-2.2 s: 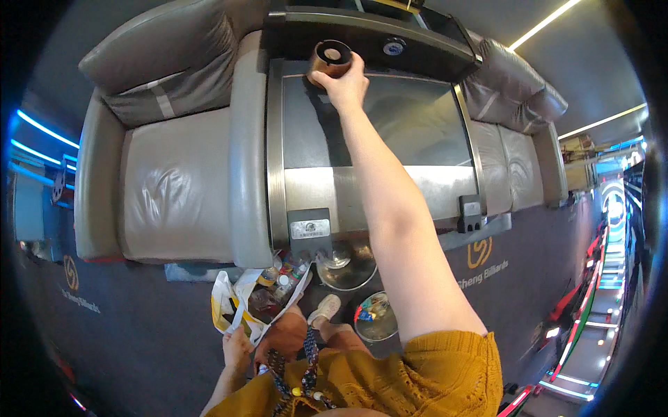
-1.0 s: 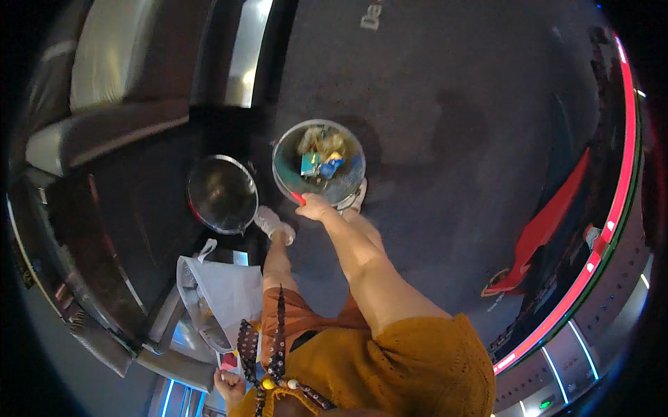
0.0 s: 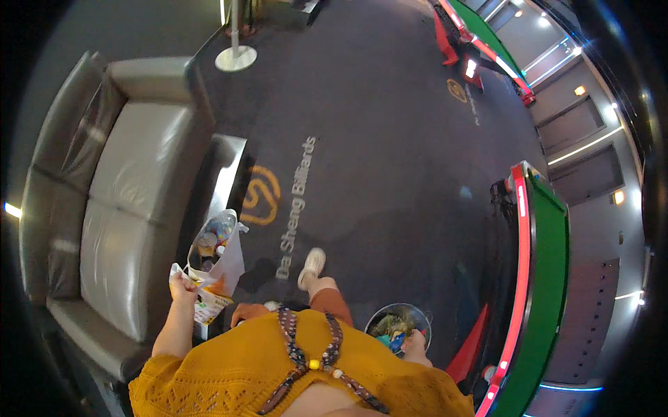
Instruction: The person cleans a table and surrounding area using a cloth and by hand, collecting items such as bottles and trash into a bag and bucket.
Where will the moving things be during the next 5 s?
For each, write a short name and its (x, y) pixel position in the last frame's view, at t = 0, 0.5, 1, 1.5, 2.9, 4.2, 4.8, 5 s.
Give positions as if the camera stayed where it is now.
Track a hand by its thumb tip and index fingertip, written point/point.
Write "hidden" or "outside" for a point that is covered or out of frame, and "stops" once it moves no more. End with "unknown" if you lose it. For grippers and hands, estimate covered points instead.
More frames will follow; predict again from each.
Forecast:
white and yellow bags with bottles: (214, 266) (256, 135) (284, 83) (305, 32) outside (328, 6) (326, 3) outside
metal bucket with colorful trash: (398, 329) (408, 214) (411, 121) (407, 69) (356, 2) (350, 0) stops
left hand: (176, 272)/(178, 280) (215, 129)/(216, 135) (254, 76)/(256, 77) (285, 27)/(287, 27) outside outside outside outside
right hand: (412, 327)/(412, 332) (438, 215)/(437, 218) (430, 113)/(431, 114) (423, 64)/(423, 64) (360, 1)/(361, 1) (333, 10)/(329, 10) outside outside

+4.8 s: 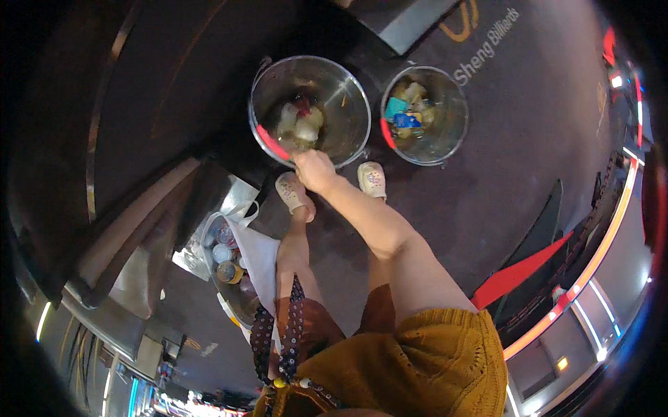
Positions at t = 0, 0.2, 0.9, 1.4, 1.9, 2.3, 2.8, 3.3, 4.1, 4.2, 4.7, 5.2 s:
white and yellow bags with bottles: (242, 269) (239, 265) (249, 272) (251, 277) (239, 273) (239, 275) (226, 301) (193, 308) (170, 336) (170, 334) (178, 328) (176, 328)
shiny metal bucket with red handle: (310, 113) (347, 122) (445, 133) (461, 116) (320, 92) (300, 111) (242, 149) stops
left hand: (264, 347)/(268, 356) (258, 341)/(262, 351) (259, 346)/(263, 358) (266, 342)/(269, 354) (251, 345)/(259, 340) (250, 343)/(258, 338) (227, 367)/(239, 378) (160, 368)/(164, 362) (146, 296)/(165, 303) (146, 294)/(166, 302) (155, 293)/(176, 297) (157, 297)/(178, 301)
right hand: (300, 168)/(299, 163) (328, 191)/(328, 179) (472, 161)/(459, 141) (492, 153)/(477, 127) (284, 123)/(283, 116) (271, 130)/(277, 120) (422, 80)/(419, 77) unknown

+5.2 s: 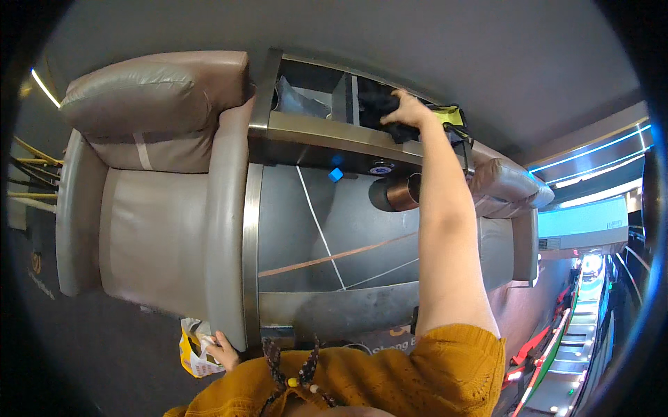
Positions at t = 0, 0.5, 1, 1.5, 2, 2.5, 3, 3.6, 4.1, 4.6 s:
black gloves: (391, 113) (423, 172) (345, 264) (466, 139) (483, 138) (437, 303) (371, 260) (315, 316) stops
gray and green cloth: (450, 122) (450, 122) (450, 122) (440, 120) (450, 122) (405, 289) stops
green cloth with black trim: hidden hidden hidden hidden hidden (436, 139) (436, 139) (430, 132) (476, 144) (423, 204)
left hand: (216, 333)/(214, 340) (211, 331)/(212, 339) (206, 326)/(209, 338) (205, 328)/(205, 335) (205, 328)/(204, 333) (206, 324)/(208, 334) (204, 325)/(203, 331) (207, 331)/(211, 340) (206, 330)/(208, 337) (204, 324)/(205, 330)
right hand: (382, 119)/(389, 97) (426, 177)/(434, 160) (337, 291)/(343, 267) (459, 144)/(468, 134) (483, 135)/(478, 132) (444, 301)/(452, 289) (369, 283)/(384, 255) (429, 145)/(425, 125) (474, 149)/(488, 148) (415, 209)/(434, 200)

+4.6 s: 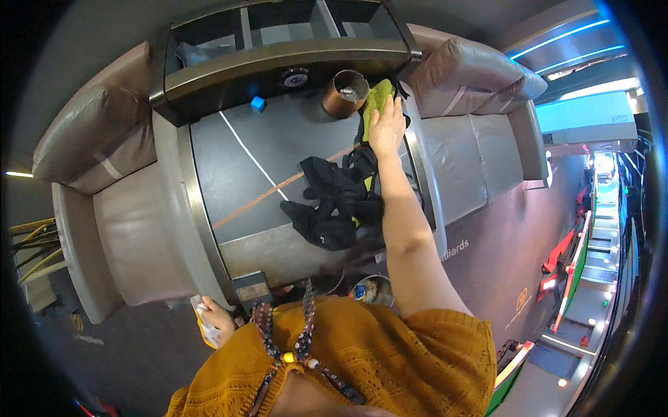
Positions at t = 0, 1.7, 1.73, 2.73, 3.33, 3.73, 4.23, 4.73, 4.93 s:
white and yellow bags with bottles: (207, 323) (234, 298) (234, 294) (230, 292) (242, 312) (213, 318) (216, 319) (239, 313) (246, 312)
black gloves: (329, 203) (329, 203) (329, 203) (329, 203) (329, 203) (329, 203) (329, 203) (283, 238) (322, 258)
green cloth with black trim: (378, 106) (257, 173) (257, 173) (257, 173) (257, 173) (257, 173) (257, 161) (265, 271) (322, 239)
copper ashtray cup: (344, 94) (375, 327) (372, 327) (379, 324) (416, 219) (304, 105) (302, 129) stops
left hand: (202, 295)/(209, 301) (170, 267)/(176, 271) (166, 266)/(172, 267) (161, 275)/(164, 271) (195, 291)/(203, 292) (208, 298)/(216, 301) (205, 295)/(214, 300) (199, 289)/(209, 296) (202, 301)/(210, 306)
right hand: (374, 114)/(393, 100) (373, 325)/(388, 319) (370, 324)/(383, 319) (375, 326)/(380, 327) (407, 238)/(454, 188) (291, 112)/(343, 76) (267, 174)/(256, 149) (287, 284)/(265, 266) (332, 258)/(341, 223)

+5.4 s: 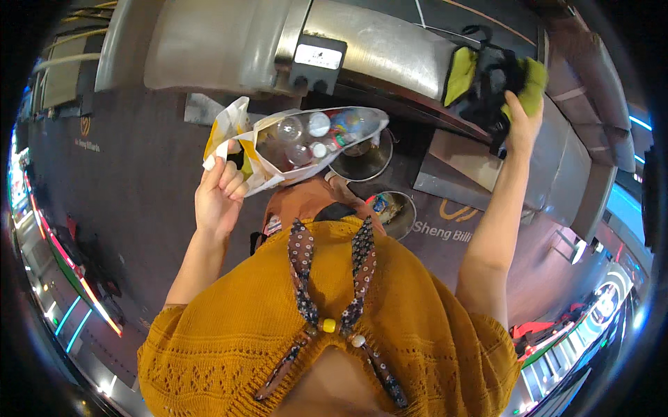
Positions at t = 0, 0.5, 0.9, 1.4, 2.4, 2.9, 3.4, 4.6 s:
white and yellow bags with bottles: (297, 144) (347, 157) (347, 194) (334, 178) (351, 174) (376, 171) (371, 122) (372, 128)
black gloves: (506, 89) (523, 151) (367, 182) (333, 129) (333, 165) (338, 144) hidden hidden
gray and green cloth: (475, 81) (483, 116) (357, 201) (353, 176) hidden hidden hidden hidden
green cloth with black trim: (530, 85) (555, 135) (342, 143) (346, 89) (353, 144) (449, 155) (471, 66) (567, 2)
left hand: (218, 156)/(235, 141) (300, 179)/(316, 166) (305, 194)/(292, 149) (355, 240)/(367, 195) (337, 234)/(354, 194) (332, 196)/(330, 146) (301, 84)/(274, 45) (314, 95)/(318, 87)
right hand: (509, 94)/(521, 83) (515, 139)/(511, 117) (362, 169)/(345, 132) (333, 115)/(323, 116) (350, 135)/(347, 127) (477, 174)/(471, 152) (453, 78)/(472, 74) (568, 13)/(573, 15)

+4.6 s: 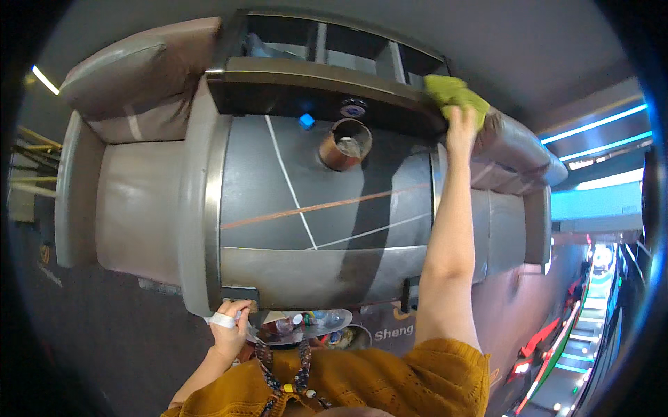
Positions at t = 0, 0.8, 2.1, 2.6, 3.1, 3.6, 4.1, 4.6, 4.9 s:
white and yellow bags with bottles: (297, 325) (315, 322) (295, 324) (287, 325) (289, 326) (279, 322) (287, 321) (294, 318) (292, 318)
green cloth with black trim: (455, 98) (254, 19) (297, 243) (231, 194) (320, 137) (242, 188) (311, 252) (330, 242) (315, 160)
blue chalk cube: (306, 121) (306, 121) (306, 121) (306, 121) (329, 118) (332, 120) (336, 122) stops
left hand: (246, 310)/(246, 305) (252, 322)/(259, 312) (248, 312)/(251, 309) (253, 314)/(256, 312) (256, 314)/(257, 311) (249, 308)/(252, 307) (240, 297)/(241, 296) (239, 300)/(241, 299) (238, 302)/(240, 302)
right hand: (457, 113)/(464, 107) (278, 10)/(273, 4) (318, 254)/(306, 239) (242, 197)/(231, 175) (329, 150)/(335, 129) (258, 207)/(256, 190) (334, 259)/(336, 248) (347, 248)/(349, 237) (331, 172)/(334, 163)

